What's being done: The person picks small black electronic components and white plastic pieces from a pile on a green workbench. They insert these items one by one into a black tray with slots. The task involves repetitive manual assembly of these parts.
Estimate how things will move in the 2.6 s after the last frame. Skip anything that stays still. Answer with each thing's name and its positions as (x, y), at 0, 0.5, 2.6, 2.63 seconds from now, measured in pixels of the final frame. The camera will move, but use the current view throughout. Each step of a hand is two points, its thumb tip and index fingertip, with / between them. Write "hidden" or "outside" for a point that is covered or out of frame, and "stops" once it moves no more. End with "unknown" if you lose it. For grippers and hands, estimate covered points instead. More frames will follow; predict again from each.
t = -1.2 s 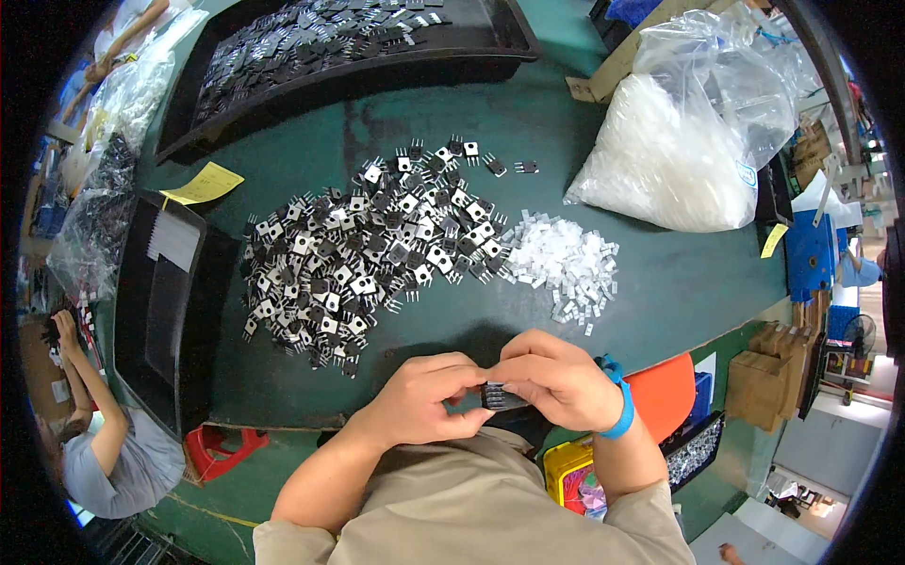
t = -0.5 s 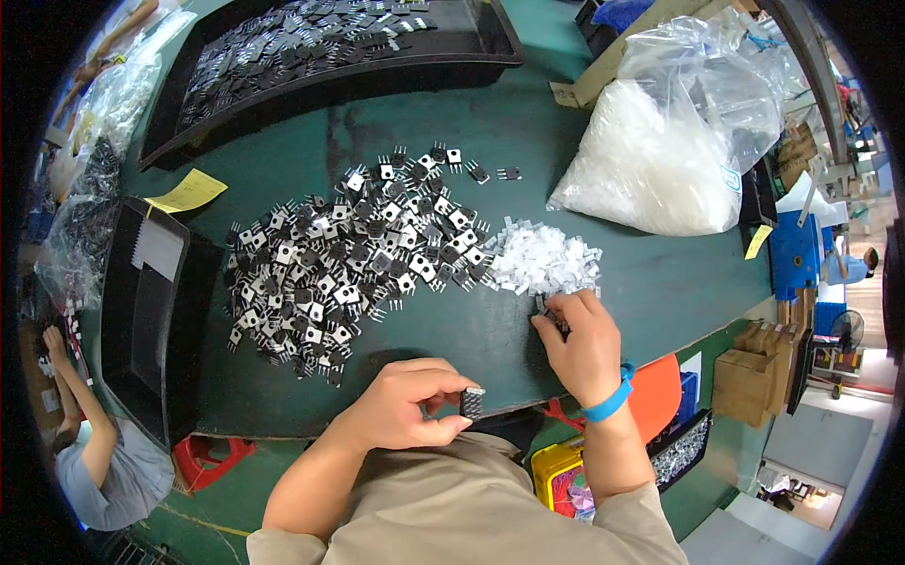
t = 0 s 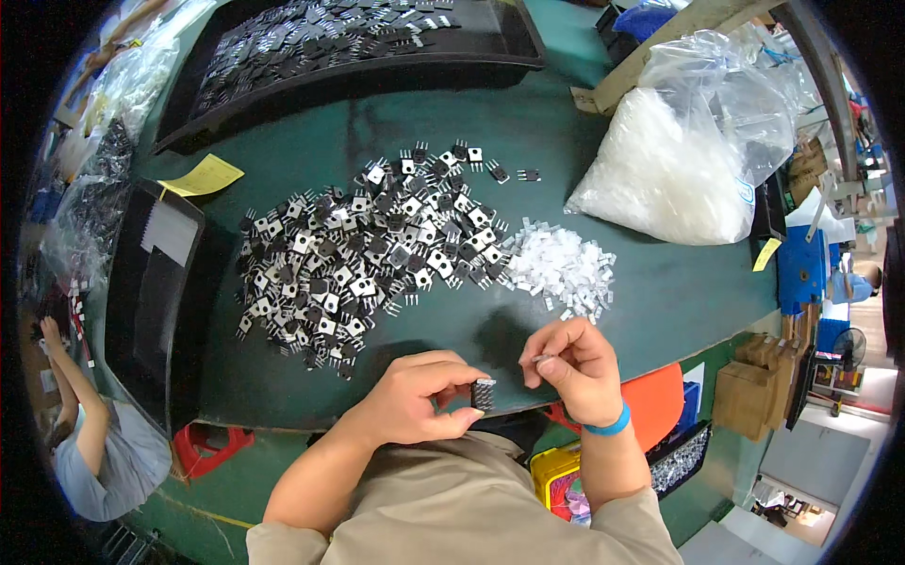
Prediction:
small white plastic sleeve: (540, 359) (495, 383) stops
right hand: (537, 365)/(543, 355) (509, 389)/(509, 378) (519, 389)/(518, 380) (513, 390)/(511, 381)

